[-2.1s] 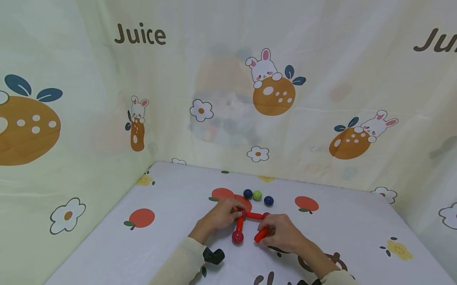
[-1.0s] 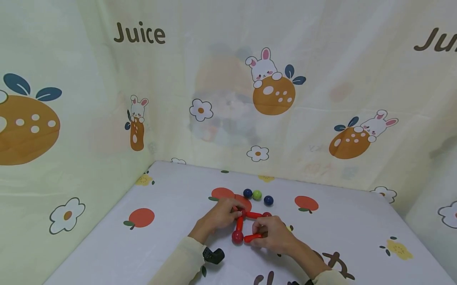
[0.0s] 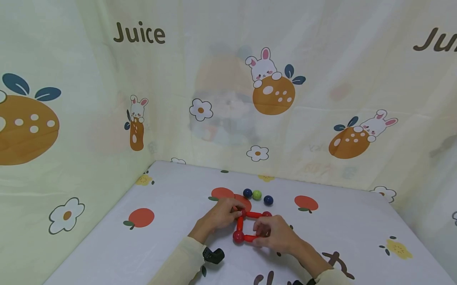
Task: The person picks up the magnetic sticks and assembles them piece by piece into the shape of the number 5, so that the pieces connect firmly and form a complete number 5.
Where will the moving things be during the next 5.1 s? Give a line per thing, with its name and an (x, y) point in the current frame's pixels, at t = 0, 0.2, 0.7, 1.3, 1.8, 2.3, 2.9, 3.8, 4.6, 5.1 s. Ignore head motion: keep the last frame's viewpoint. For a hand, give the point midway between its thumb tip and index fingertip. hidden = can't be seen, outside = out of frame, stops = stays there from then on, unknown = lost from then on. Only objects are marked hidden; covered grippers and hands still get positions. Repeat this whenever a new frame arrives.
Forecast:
dark blue magnetic ball: (268, 200) (268, 200) (268, 200) (268, 200) (270, 201) (271, 203) (274, 203) (276, 205) (276, 222) (275, 233)
right hand: (260, 232) (263, 227) (271, 210) (274, 201) (274, 203) (274, 205) (277, 203) (279, 204) (277, 220) (276, 232)

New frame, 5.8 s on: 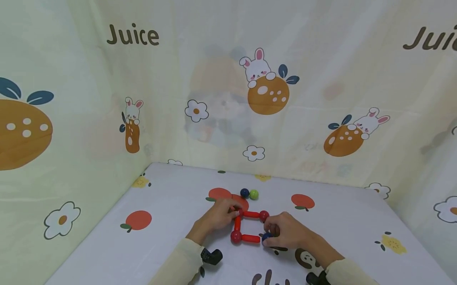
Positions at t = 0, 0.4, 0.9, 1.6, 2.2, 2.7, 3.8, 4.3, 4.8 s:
yellow-green magnetic stick: hidden hidden hidden (286, 236) (285, 235) (276, 241) (265, 250) stops
right hand: (269, 233) (270, 230) (275, 223) (287, 223) (285, 225) (276, 228) (268, 233) (269, 231) (271, 223)

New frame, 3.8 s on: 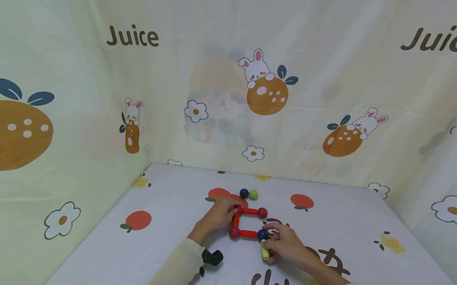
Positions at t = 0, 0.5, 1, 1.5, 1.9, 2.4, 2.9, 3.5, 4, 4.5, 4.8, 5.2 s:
dark blue magnetic ball: (243, 193) (243, 193) (243, 193) (243, 193) (243, 193) (243, 193) (243, 192) (244, 195) (244, 192) (254, 186) (258, 189) (260, 200)
right hand: (267, 233) (269, 231) (271, 222) (268, 208) (265, 197) (257, 188) (250, 193) (250, 195) (249, 193) (258, 186) (262, 188) (265, 200)

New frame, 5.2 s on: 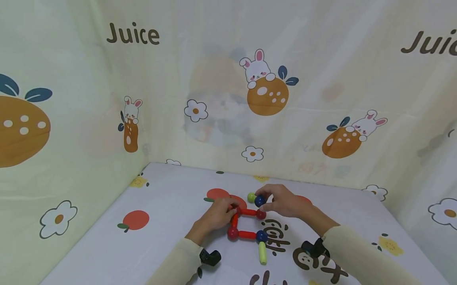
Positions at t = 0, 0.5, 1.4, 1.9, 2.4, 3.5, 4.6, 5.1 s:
dark blue magnetic ball: (260, 201) (261, 227) (261, 262) (263, 265) (265, 266) stops
left hand: (247, 207) (247, 208) (247, 207) (247, 207) (247, 208) (242, 202) (218, 216) (217, 224)
right hand: (264, 201) (264, 225) (266, 259) (267, 262) (269, 263) (264, 248) stops

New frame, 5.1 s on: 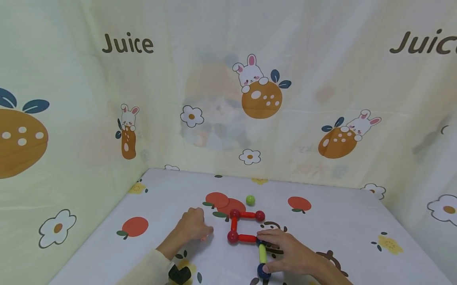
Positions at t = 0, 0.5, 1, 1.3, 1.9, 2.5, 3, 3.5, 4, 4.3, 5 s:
pink magnetic stick: (204, 237) (210, 232) (217, 236) (224, 242) (241, 253) (248, 264) stops
left hand: (216, 227) (218, 232) (227, 236) (236, 241) (252, 251) (258, 263) (259, 265) (256, 263) (257, 226) (259, 215) (259, 198)

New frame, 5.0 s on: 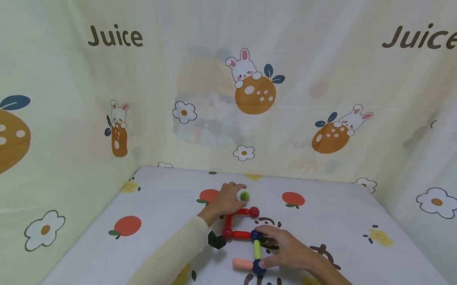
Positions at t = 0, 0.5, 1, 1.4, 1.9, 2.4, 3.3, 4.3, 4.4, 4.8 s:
green magnetic ball: (245, 196) (243, 195) (237, 196) (234, 193) (227, 192) (219, 194) (221, 210) (223, 232) (223, 234) (225, 249)
left hand: (253, 194) (255, 197) (247, 198) (245, 197) (240, 193) (231, 192) (233, 208) (236, 231) (237, 233) (237, 245)

